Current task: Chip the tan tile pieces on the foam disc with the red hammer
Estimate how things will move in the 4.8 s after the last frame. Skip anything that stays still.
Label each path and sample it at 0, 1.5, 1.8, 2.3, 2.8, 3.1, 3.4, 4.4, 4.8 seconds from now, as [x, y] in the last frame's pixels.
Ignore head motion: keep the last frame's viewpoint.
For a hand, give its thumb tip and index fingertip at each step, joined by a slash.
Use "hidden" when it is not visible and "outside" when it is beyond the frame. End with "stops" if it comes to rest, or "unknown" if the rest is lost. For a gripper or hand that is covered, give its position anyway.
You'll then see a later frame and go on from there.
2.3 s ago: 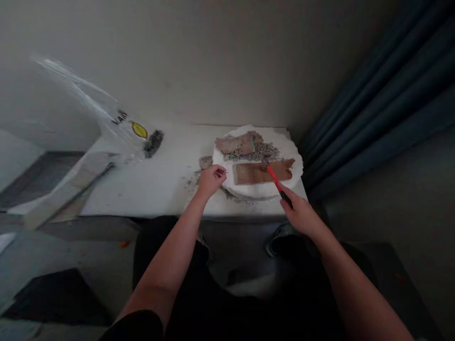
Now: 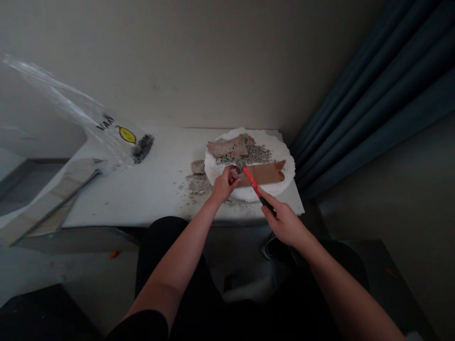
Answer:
left hand: [239, 181]/[236, 169] [239, 181]/[235, 167] [239, 181]/[235, 166] [237, 182]/[233, 164] [209, 177]/[206, 167] [211, 191]/[211, 189] [213, 196]/[214, 193] [216, 200]/[217, 199] [217, 201]/[218, 202]

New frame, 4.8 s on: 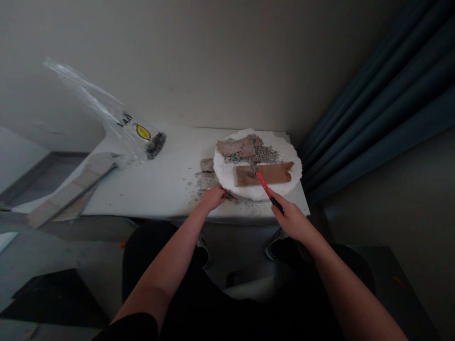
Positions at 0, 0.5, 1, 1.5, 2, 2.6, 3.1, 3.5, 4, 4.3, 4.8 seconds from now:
left hand: [224, 198]/[225, 199] [222, 197]/[222, 198] [241, 172]/[242, 171] [246, 177]/[246, 177] [246, 178]/[247, 177] [248, 178]/[247, 175] [247, 180]/[244, 168] [248, 179]/[244, 166] [230, 175]/[228, 162] [219, 178]/[218, 166] [217, 192]/[218, 190]

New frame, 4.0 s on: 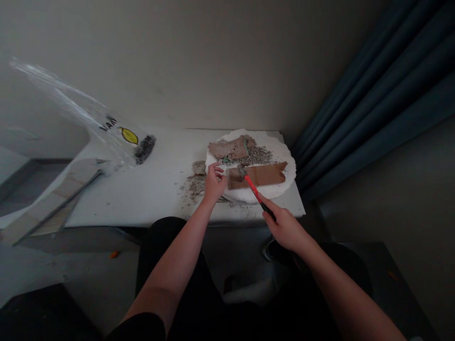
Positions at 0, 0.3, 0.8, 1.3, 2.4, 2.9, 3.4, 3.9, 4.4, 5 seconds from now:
red hammer with black grip: [256, 193] [254, 195] [256, 195] [262, 192] [264, 190] [265, 191] [265, 191] [269, 186] [262, 190] [262, 190]
left hand: [223, 178]/[220, 164] [212, 181]/[210, 169] [211, 195]/[212, 194] [215, 201]/[215, 203] [239, 174]/[239, 172] [241, 178]/[242, 175] [242, 178]/[243, 176] [244, 179]/[241, 170] stops
right hand: [266, 214]/[258, 192] [264, 216]/[256, 194] [265, 215]/[257, 194] [270, 210]/[263, 191] [273, 209]/[266, 189] [272, 210]/[264, 189] [273, 210]/[264, 189] [275, 207]/[270, 184] [272, 210]/[265, 188] [271, 211]/[264, 189]

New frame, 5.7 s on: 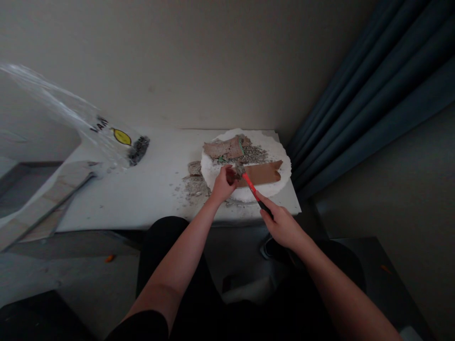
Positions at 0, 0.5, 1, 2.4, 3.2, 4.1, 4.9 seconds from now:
red hammer with black grip: [255, 192] [257, 192] [266, 187] [265, 185] [265, 186] [265, 184] [256, 190]
left hand: [236, 181]/[233, 167] [205, 180]/[203, 171] [208, 202]/[209, 204] [240, 180]/[240, 176] [240, 177]/[241, 177] [241, 179]/[239, 170] [241, 180]/[237, 170]
right hand: [262, 212]/[256, 190] [264, 211]/[258, 191] [271, 205]/[267, 186] [272, 205]/[266, 185] [272, 206]/[267, 186] [272, 206]/[267, 184] [265, 211]/[258, 188]

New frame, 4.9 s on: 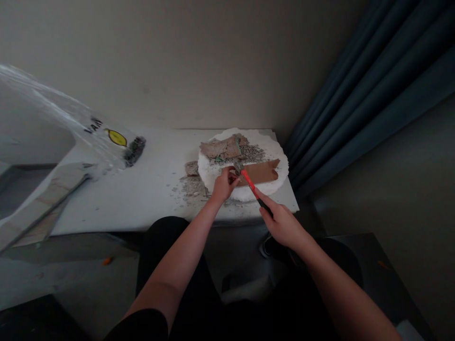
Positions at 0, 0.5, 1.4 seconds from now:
red hammer with black grip: [254, 189] [255, 188] [264, 162]
left hand: [239, 180]/[235, 170] [228, 180]/[228, 165] [230, 229]/[236, 220]
right hand: [263, 210]/[255, 187] [263, 209]/[256, 188] [267, 182]/[266, 166]

